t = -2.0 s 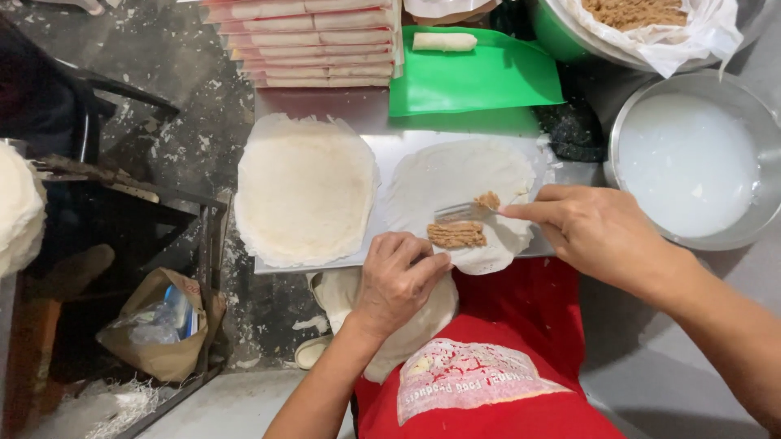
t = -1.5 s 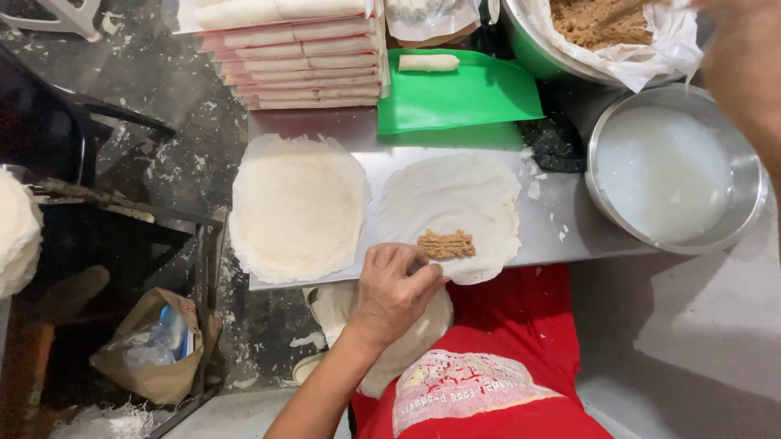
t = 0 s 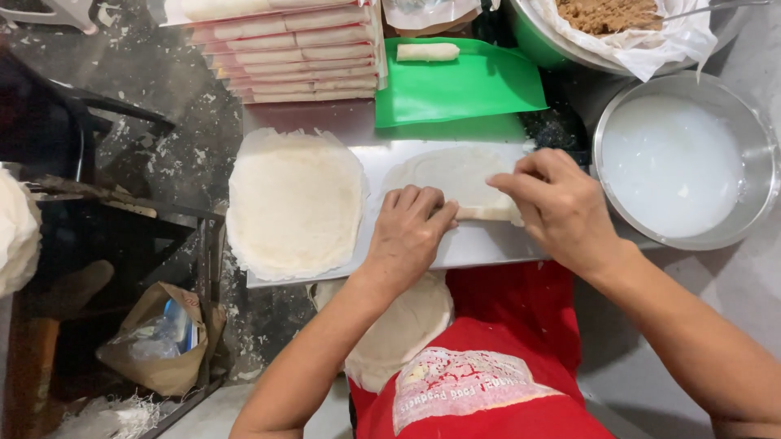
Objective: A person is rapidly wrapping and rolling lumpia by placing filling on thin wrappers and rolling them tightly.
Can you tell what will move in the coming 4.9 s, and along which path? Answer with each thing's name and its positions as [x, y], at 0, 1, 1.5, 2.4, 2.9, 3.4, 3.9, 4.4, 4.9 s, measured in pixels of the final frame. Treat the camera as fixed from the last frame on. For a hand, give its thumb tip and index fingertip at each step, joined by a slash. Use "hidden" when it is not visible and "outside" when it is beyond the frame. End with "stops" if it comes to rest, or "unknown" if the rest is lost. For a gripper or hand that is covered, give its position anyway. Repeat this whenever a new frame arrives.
lumpia wrapper / roll: [469, 201] [436, 200] [441, 198] [439, 194] [438, 194] [435, 189] [438, 185] [437, 173] [441, 162]
left hand: [457, 217]/[453, 209] [412, 212]/[426, 209] [442, 222]/[440, 219] [440, 211]/[442, 196] [439, 204]/[433, 197] [431, 202]/[426, 171] [426, 191]/[424, 184] [420, 179]/[420, 177] [422, 172]/[421, 152]
right hand: [504, 187]/[492, 188] [454, 212]/[439, 208] [447, 217]/[449, 219] [451, 202]/[449, 200] [445, 197]/[446, 195] [442, 190]/[445, 192] [444, 185]/[447, 186] [455, 175]/[446, 171] [461, 164]/[453, 159]

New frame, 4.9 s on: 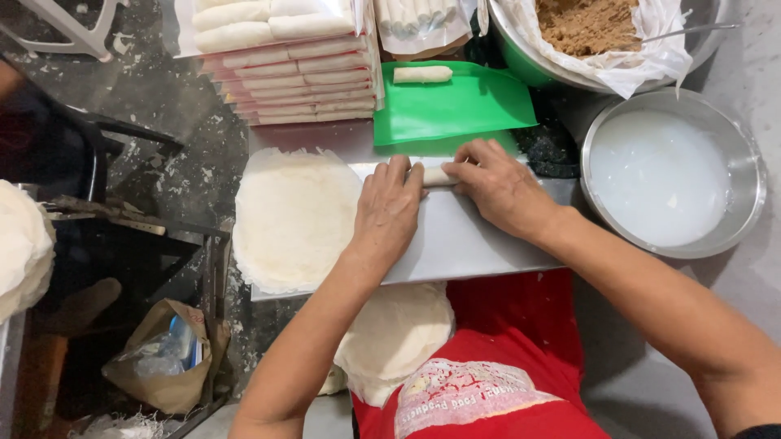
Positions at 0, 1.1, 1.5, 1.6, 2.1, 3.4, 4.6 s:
lumpia wrapper / roll: [437, 177] [425, 265] [426, 191] [432, 190] [455, 223] [421, 80] [420, 79]
stack of round wrappers: [298, 221] [298, 221] [298, 221] [298, 221] [298, 221] [298, 221] [323, 209]
left hand: [419, 186]/[417, 167] [425, 273]/[425, 230] [383, 232]/[379, 204] [389, 225]/[385, 195] [460, 234]/[446, 170] [237, 245]/[213, 221] [328, 226]/[310, 206]
right hand: [455, 178]/[447, 174] [431, 266]/[419, 241] [414, 171]/[410, 161] [438, 194]/[429, 175] [472, 216]/[452, 210] [445, 75]/[437, 71] [342, 247]/[343, 233]

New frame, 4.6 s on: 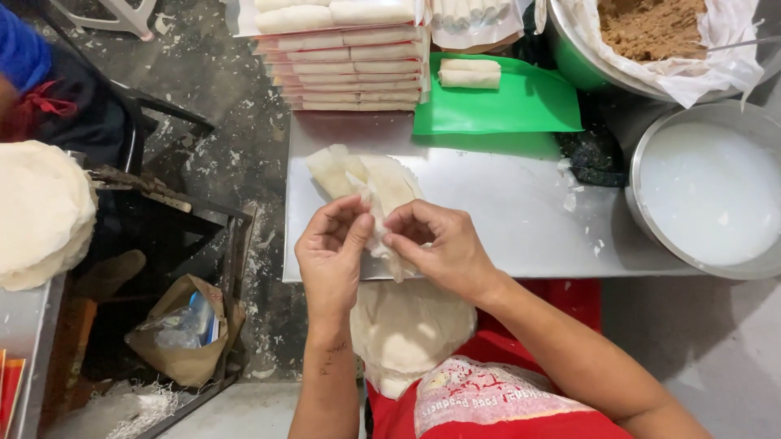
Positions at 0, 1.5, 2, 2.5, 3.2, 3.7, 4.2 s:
lumpia wrapper / roll: hidden hidden [424, 177] [480, 179] [492, 210] [502, 198] [503, 199]
stack of round wrappers: [366, 201] [376, 227] [384, 226] [369, 203] [372, 191] stops
left hand: [373, 219]/[356, 197] [352, 236]/[334, 210] [310, 227]/[321, 214] [321, 173]/[313, 190] [325, 187]/[312, 166] [424, 239]/[406, 200] [445, 245]/[421, 196]
right hand: [384, 241]/[386, 227] [393, 211]/[383, 198] [460, 175]/[433, 161] [520, 149]/[512, 148] [520, 184]/[496, 178] [457, 245]/[454, 242] [457, 245]/[456, 230]

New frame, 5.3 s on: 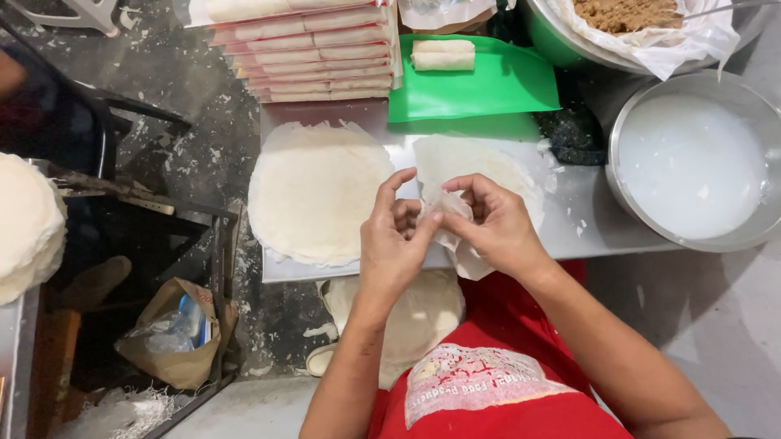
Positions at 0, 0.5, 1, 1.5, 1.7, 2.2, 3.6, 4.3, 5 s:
lumpia wrapper / roll: [470, 201] [462, 204] [456, 211] [455, 221] [456, 219] [528, 206] [473, 203] [461, 207] [457, 209]
thin round wrapper: hidden hidden hidden hidden hidden [404, 230] [321, 174] stops
left hand: [430, 217]/[412, 172] [430, 208]/[426, 180] [430, 209]/[434, 198] [426, 199]/[441, 194] [410, 193]/[422, 190] [335, 199]/[344, 191] [462, 275]/[453, 254] [454, 260]/[453, 266] [449, 259]/[451, 268]
right hand: [439, 218]/[444, 192] [461, 201]/[449, 193] [463, 188]/[456, 181] [456, 197]/[454, 182] [475, 178]/[466, 180] [569, 167]/[558, 161] [540, 228]/[555, 162] [479, 215]/[487, 152] [450, 199]/[472, 141]

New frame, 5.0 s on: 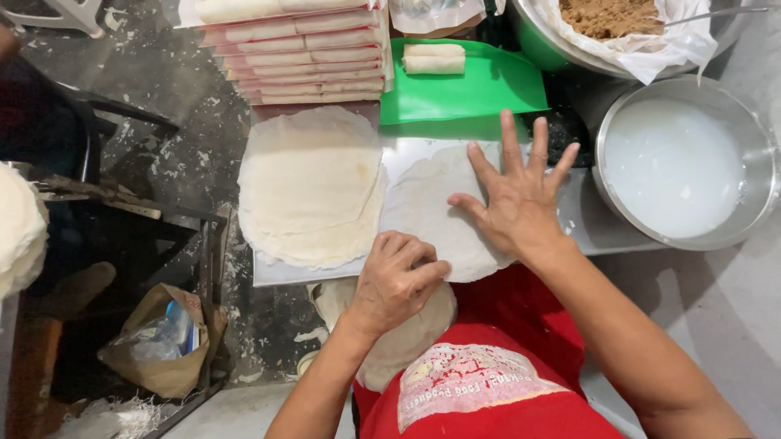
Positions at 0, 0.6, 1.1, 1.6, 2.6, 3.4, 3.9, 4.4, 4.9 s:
metal fork: [698, 17] [698, 17] outside outside [598, 117] [478, 239] [475, 240] [482, 221] outside
right hand: [442, 199]/[462, 143] [576, 99]/[579, 75] unknown

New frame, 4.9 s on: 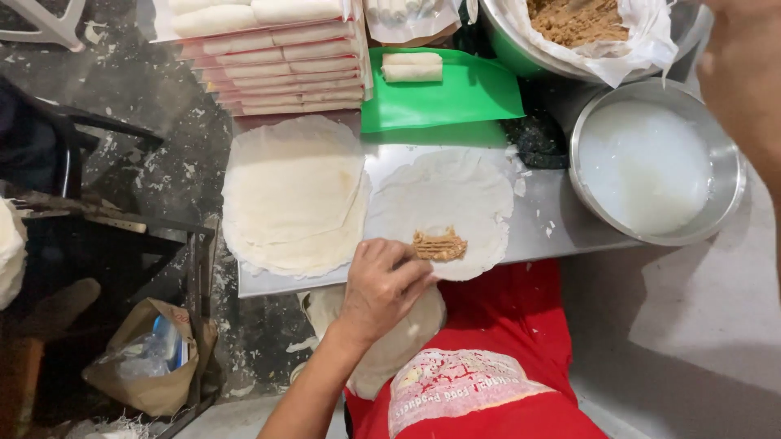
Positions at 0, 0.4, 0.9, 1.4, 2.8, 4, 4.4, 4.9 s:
metal fork: [588, 4] [652, 27] stops
lumpia wrapper / roll: [441, 213] [455, 202] [442, 209] [449, 198] [434, 193] [426, 173] [428, 161] [433, 157]
left hand: [435, 270]/[424, 267] [424, 193]/[419, 186] [442, 250]/[444, 241] [441, 217]/[440, 216] [421, 204]/[417, 207] [402, 177]/[408, 171] [405, 171]/[410, 158] [416, 146]/[416, 131]
right hand: [722, 39]/[708, 43] [514, 132]/[492, 137] [454, 253]/[449, 248] [472, 197]/[466, 202] [441, 200]/[439, 203] [446, 170]/[441, 169] [446, 160]/[445, 162] [441, 173]/[439, 145]

